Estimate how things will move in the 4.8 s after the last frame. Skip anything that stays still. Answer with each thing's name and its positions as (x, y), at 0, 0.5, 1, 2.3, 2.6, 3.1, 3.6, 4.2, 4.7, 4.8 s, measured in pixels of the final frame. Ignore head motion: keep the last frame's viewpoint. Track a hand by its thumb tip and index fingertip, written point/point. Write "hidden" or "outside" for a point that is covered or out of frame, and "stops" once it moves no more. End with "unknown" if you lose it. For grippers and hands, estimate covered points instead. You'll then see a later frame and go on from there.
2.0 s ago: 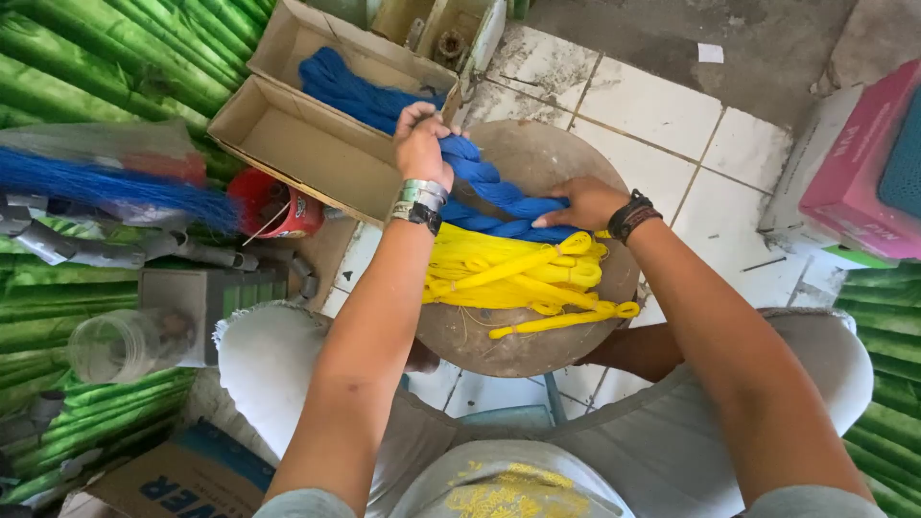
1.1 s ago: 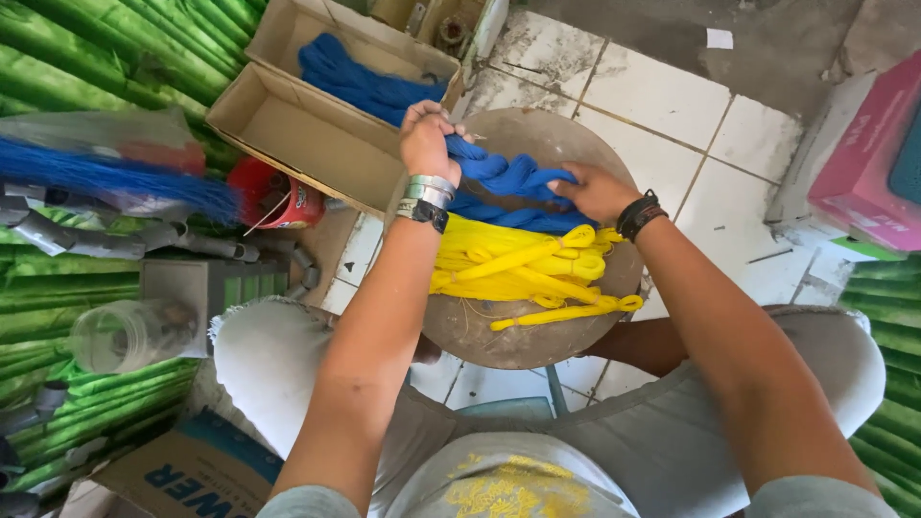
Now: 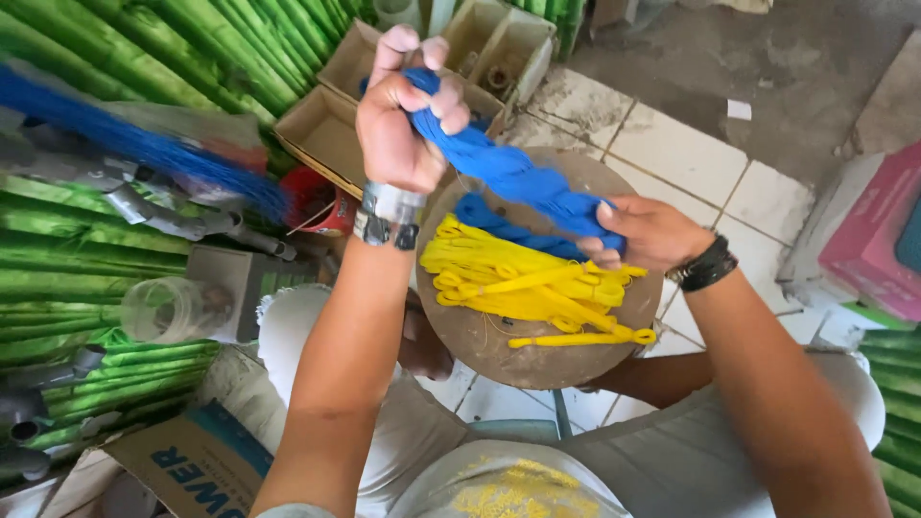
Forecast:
twisted blue yarn skein: (511, 170) (517, 227) (561, 258) (565, 220) (560, 222) (554, 218) (553, 222) (514, 213) (502, 219) (500, 219)
left hand: (425, 96)/(414, 52) (490, 206)/(481, 162) (565, 379)/(633, 374) (529, 333)/(527, 302) (546, 341)/(526, 271) (543, 334)/(556, 301) (571, 322)/(554, 329) (540, 301)/(524, 295) (533, 300)/(509, 286) (529, 304)/(505, 277)
right hand: (601, 211)/(592, 245) (587, 216)/(564, 233) (563, 158)/(548, 173) (599, 107)/(572, 102) (585, 114)/(558, 111) (563, 121)/(549, 124) (557, 129)/(549, 133) (492, 133)/(504, 83) (488, 137)/(502, 82) (484, 134)/(503, 79)

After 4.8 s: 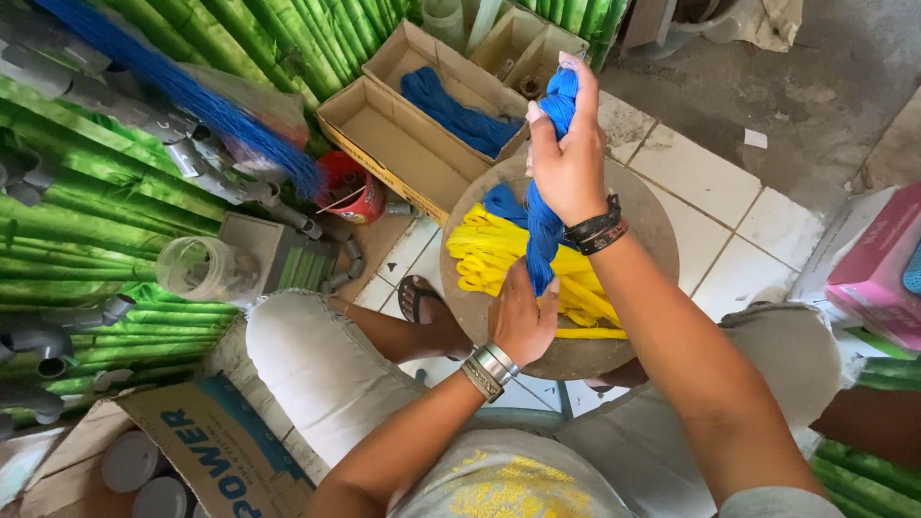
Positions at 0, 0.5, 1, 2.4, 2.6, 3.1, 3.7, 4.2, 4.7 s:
twisted blue yarn skein: (540, 194) (510, 156) (487, 124) (457, 65) (451, 52) (445, 69) (450, 89) stops
left hand: (556, 282)/(533, 258) (549, 235)/(539, 242) (545, 196)/(536, 201) (521, 137)/(517, 141) (511, 121)/(508, 136) (492, 125)/(489, 132) (497, 133)/(494, 140) (482, 122)/(491, 139) (500, 137)/(495, 139)
right hand: (539, 109)/(563, 59) (486, 80)/(500, 16) (453, 60)/(461, 7) (418, 15)/outside (410, 8)/outside (414, 47)/(411, 15) (426, 67)/(421, 37) stops

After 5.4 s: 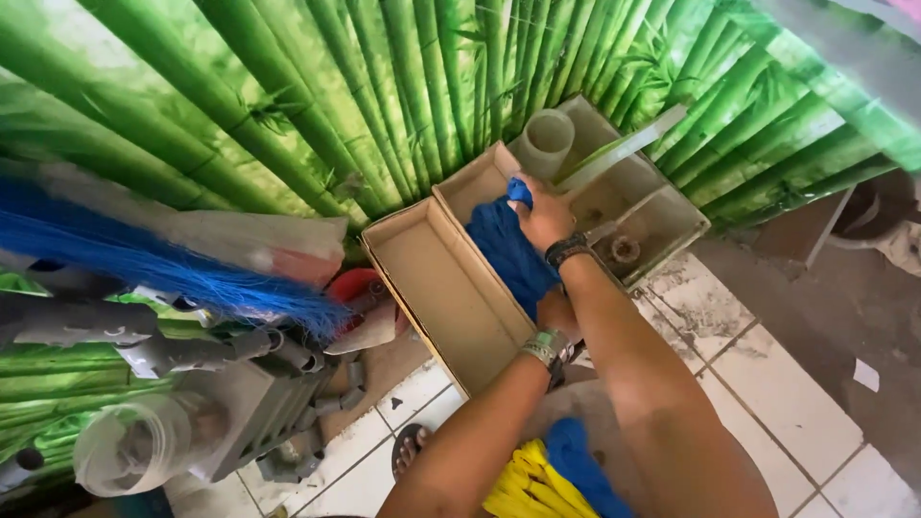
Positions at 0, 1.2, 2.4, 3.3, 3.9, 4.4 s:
twisted blue yarn skein: (534, 250) (527, 267) outside stops
twisted blue yarn skein: (591, 482) (591, 482) (591, 482) (629, 488) (630, 487) (644, 487)
left hand: (554, 276)/(571, 297) (560, 284)/(570, 290) (595, 490)/(590, 447) (586, 461)/(568, 413) (593, 458)/(562, 420) (609, 485)/(577, 432)
right hand: (511, 202)/(517, 175) (518, 214)/(513, 193) (643, 512)/(630, 462) outside outside outside/(725, 510)

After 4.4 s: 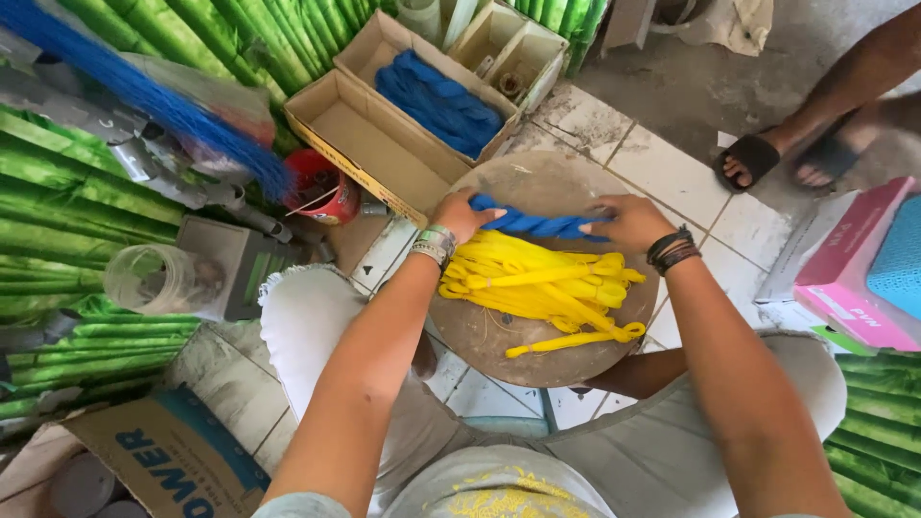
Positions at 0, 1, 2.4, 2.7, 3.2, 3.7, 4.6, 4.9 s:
twisted blue yarn skein: (538, 224) (543, 194) (489, 183) (487, 180) (480, 167) (484, 166) (501, 174) (512, 180)
left hand: (501, 212)/(479, 197) (458, 168)/(465, 145) (470, 120)/(429, 98) (457, 108)/(465, 87) (431, 109)/(449, 96) (437, 111)/(466, 106) (461, 129)/(477, 89) (493, 156)/(476, 91)
right hand: (581, 226)/(585, 209) (597, 201)/(577, 206) (515, 276)/(495, 271) (525, 256)/(489, 256) (545, 217)/(515, 233) (549, 206)/(522, 206) (559, 186)/(550, 192) (562, 178)/(558, 186)

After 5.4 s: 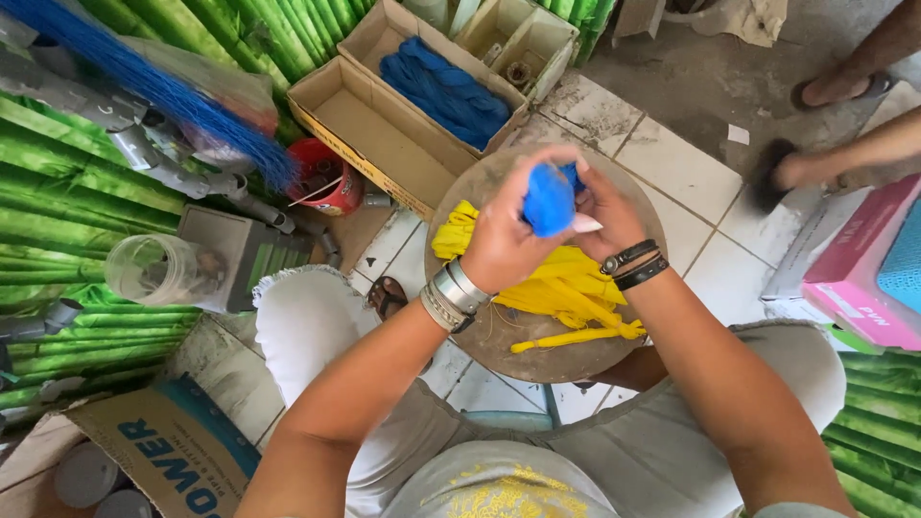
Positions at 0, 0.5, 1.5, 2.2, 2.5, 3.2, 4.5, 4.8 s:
twisted blue yarn skein: (551, 197) (581, 218) (614, 203) (632, 199) (630, 198) (621, 194) (601, 193) (595, 190)
left hand: (598, 229)/(573, 147) (621, 308)/(644, 262) (562, 276)/(627, 248) (613, 293)/(634, 266) (616, 294)/(613, 272) (603, 298)/(566, 303) (561, 276)/(542, 256) (548, 277)/(531, 255)
right hand: (574, 158)/(570, 174) (596, 150)/(568, 168) (659, 115)/(627, 114) (674, 114)/(666, 91) (704, 95)/(642, 112) (650, 108)/(640, 95) (661, 108)/(670, 73) (642, 111)/(638, 72)

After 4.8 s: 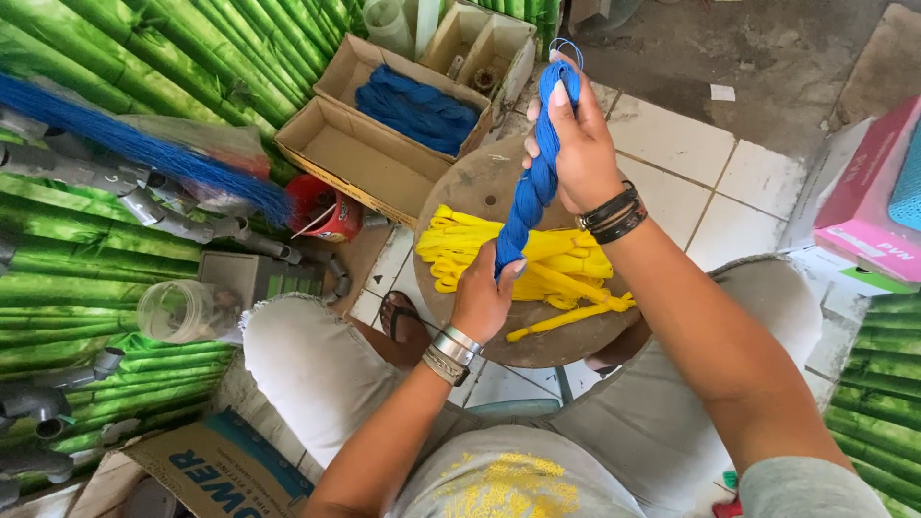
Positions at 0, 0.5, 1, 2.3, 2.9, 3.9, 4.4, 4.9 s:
twisted blue yarn skein: (541, 173) (542, 171) (547, 180) (544, 181) (517, 181) (425, 111) (407, 81) (405, 103)
left hand: (520, 263)/(504, 245) (506, 265)/(489, 234) (513, 276)/(492, 239) (503, 274)/(521, 265) (498, 272)/(479, 245) (483, 172)/(449, 160) (467, 126)/(437, 112) (470, 127)/(457, 124)
right hand: (555, 92)/(551, 58) (575, 86)/(545, 65) (575, 91)/(542, 68) (570, 89)/(530, 73) (539, 89)/(521, 106) (385, 37)/(398, 23) (365, 28)/(368, 5) (367, 70)/(361, 46)

